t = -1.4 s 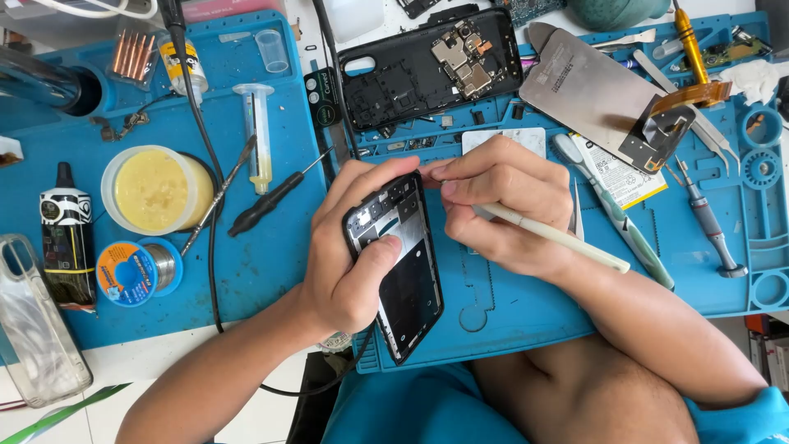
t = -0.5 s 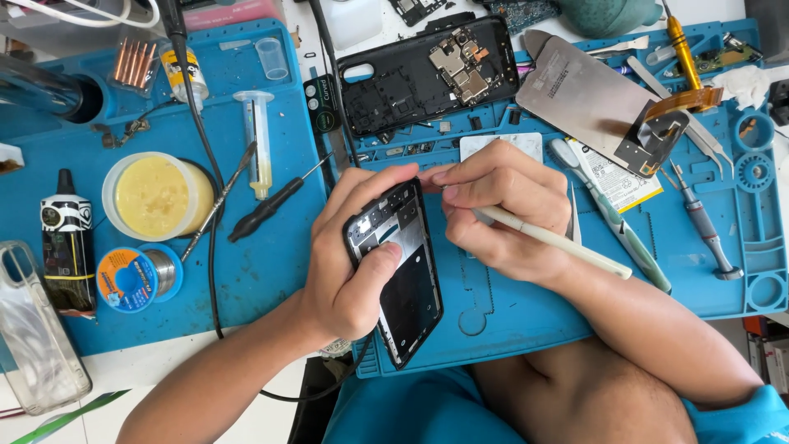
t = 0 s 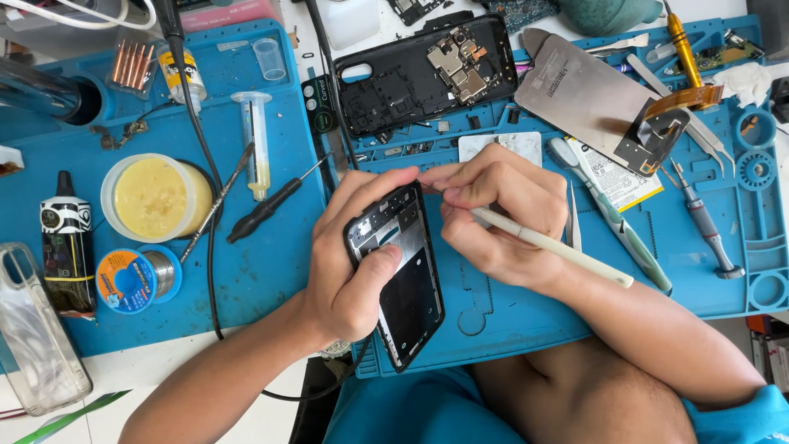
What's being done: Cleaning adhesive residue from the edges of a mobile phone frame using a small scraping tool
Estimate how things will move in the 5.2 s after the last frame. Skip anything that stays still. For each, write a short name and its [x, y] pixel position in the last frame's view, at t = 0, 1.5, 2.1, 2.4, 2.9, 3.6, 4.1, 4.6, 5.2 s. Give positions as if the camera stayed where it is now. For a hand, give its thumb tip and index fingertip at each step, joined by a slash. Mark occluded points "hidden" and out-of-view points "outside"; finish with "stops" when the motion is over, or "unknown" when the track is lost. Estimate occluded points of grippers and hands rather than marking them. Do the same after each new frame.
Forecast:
black phone frame: [397, 274] [401, 275] [407, 277] [403, 272] [408, 274] [413, 281] [413, 275] [411, 273] [391, 258]
white-handled scraping knife: [536, 238] [534, 244] [540, 238] [552, 211] [496, 220] [463, 232] [501, 212] [517, 195] [555, 168]
left hand: [390, 242]/[411, 173] [393, 245]/[414, 176] [396, 246]/[419, 178] [396, 243]/[414, 175] [401, 249]/[407, 170] [408, 253]/[418, 177] [405, 244]/[419, 171] [408, 243]/[421, 166] [389, 229]/[412, 160]
right hand: [455, 198]/[463, 208] [453, 201]/[462, 215] [459, 207]/[464, 212] [466, 182]/[473, 175] [424, 201]/[434, 179] [432, 209]/[439, 209] [468, 180]/[459, 184] [473, 169]/[440, 151] [472, 175]/[472, 159]

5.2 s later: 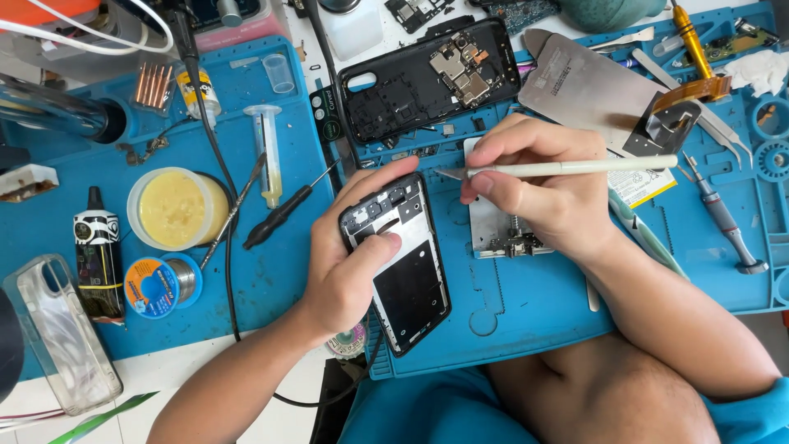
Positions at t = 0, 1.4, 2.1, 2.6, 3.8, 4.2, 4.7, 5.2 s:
black phone frame: [397, 261] [401, 265] [401, 265] [401, 266] [401, 265] [413, 274] [427, 285] [423, 282]
white-handled scraping knife: [557, 168] [526, 158] [487, 132] [481, 133] [576, 177] [504, 213] [496, 221] [511, 196]
left hand: [394, 233]/[415, 166] [397, 242]/[418, 171] [397, 239]/[417, 169] [398, 239]/[419, 169] [396, 239]/[416, 169] [412, 243]/[427, 172] [448, 277]/[432, 172] [444, 276]/[428, 169]
right hand: [474, 178]/[474, 162] [450, 194]/[462, 162] [442, 195]/[448, 162] [439, 196]/[447, 167] [494, 158]/[497, 149] [437, 196]/[440, 178] [444, 187]/[444, 182] [443, 182]/[448, 174]

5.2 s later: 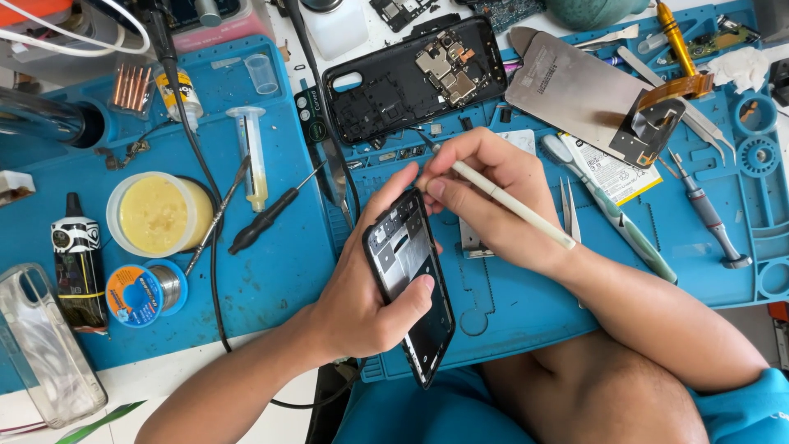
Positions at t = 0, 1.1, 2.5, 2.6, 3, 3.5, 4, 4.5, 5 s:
black phone frame: [412, 284] [375, 256] [388, 264] [387, 265] [389, 266] stops
white-handled scraping knife: [499, 195] [544, 132] [537, 188] [537, 189] [535, 212] [534, 220] [536, 222] [540, 213] [535, 219]
left hand: [432, 277]/[415, 169] [398, 227]/[399, 147] [395, 222]/[410, 164] [395, 222]/[411, 164] [393, 222]/[405, 168] [390, 225]/[403, 173] stops
right hand: [431, 181]/[435, 173] [476, 135]/[451, 116] [441, 185]/[448, 178] [440, 184]/[447, 177] [436, 186]/[452, 189] [439, 192]/[456, 200] [438, 195]/[459, 205] [442, 196]/[462, 201] [439, 200]/[451, 194]

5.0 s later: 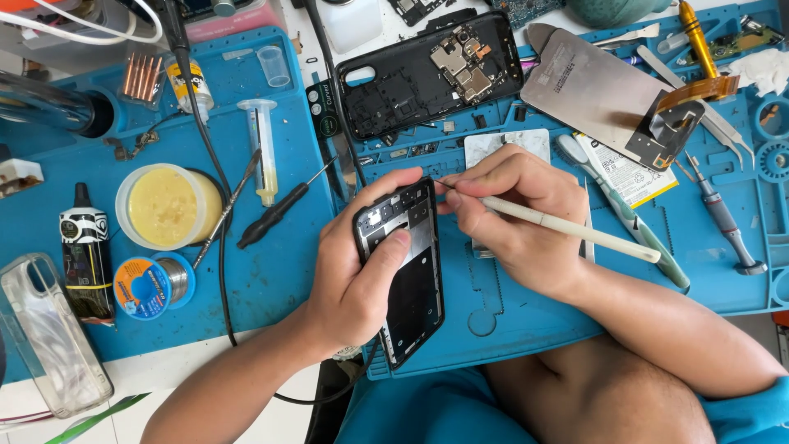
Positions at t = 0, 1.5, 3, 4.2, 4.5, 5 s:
white-handled scraping knife: [550, 222] [572, 207] [567, 225] [582, 174] [583, 174] [591, 183]
left hand: [403, 229]/[416, 172] [408, 238]/[415, 178] [409, 237]/[420, 180] [417, 248]/[428, 195] stops
right hand: [451, 200]/[464, 194] [467, 197]/[484, 196] [468, 201]/[470, 201] [480, 211]/[493, 202] [480, 216]/[494, 207] [488, 207]/[496, 201]

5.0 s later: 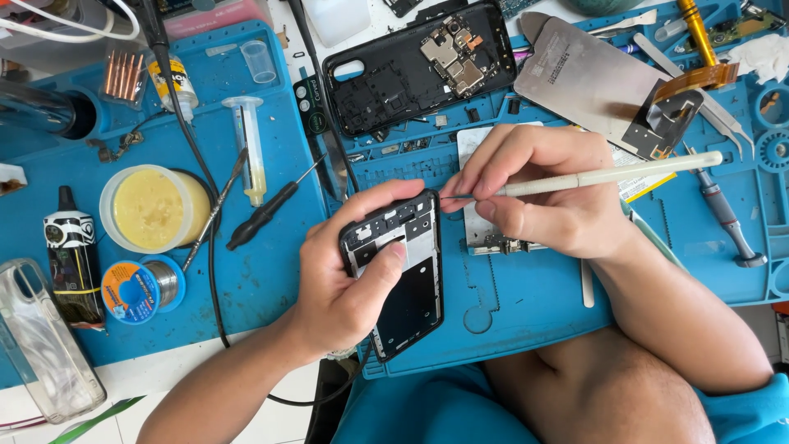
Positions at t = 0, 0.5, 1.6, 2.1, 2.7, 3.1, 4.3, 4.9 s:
black phone frame: [394, 273] [400, 277] [397, 275] [399, 274] [428, 266] [427, 259] [425, 251] [424, 250]
white-handled scraping knife: [582, 179] [557, 174] [552, 151] [486, 202] [491, 184] [505, 177] [538, 158] [527, 162]
left hand: [404, 243]/[415, 189] [409, 227]/[416, 206] [390, 203]/[397, 200] [390, 207]/[388, 205] [397, 205]/[395, 208] [383, 196]/[385, 201] [364, 201]/[413, 181] [388, 243]/[412, 144]
right hand: [477, 205]/[485, 198] [471, 217]/[481, 194] [489, 175]/[474, 159] [429, 219]/[442, 190] [451, 169]/[466, 167] [438, 206]/[473, 175] [455, 182]/[491, 154] [448, 186]/[473, 162]

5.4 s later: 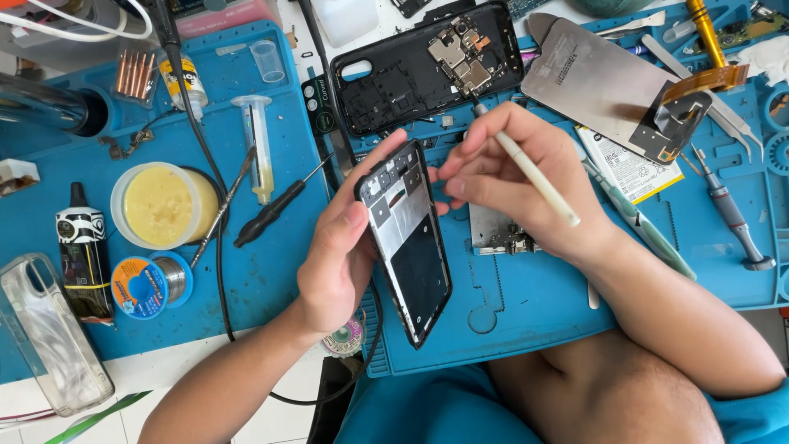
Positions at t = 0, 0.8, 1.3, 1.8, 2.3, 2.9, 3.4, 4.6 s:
white-handled scraping knife: [525, 163] [492, 185] [485, 191] [475, 194] [488, 181] [550, 157] [551, 181] [550, 186]
left hand: [362, 206]/[403, 136] [338, 196]/[397, 132] [337, 199]/[399, 138] [349, 195]/[409, 135] [344, 198]/[405, 139] [361, 206]/[413, 146] [358, 217]/[410, 150] [368, 214]/[415, 156]
right hand: [451, 190]/[470, 156] [430, 218]/[442, 177] [432, 199]/[442, 178] [435, 214]/[437, 183] [428, 219]/[443, 164] [521, 124]/[474, 112] [482, 169]/[472, 154] [462, 176]/[466, 167]

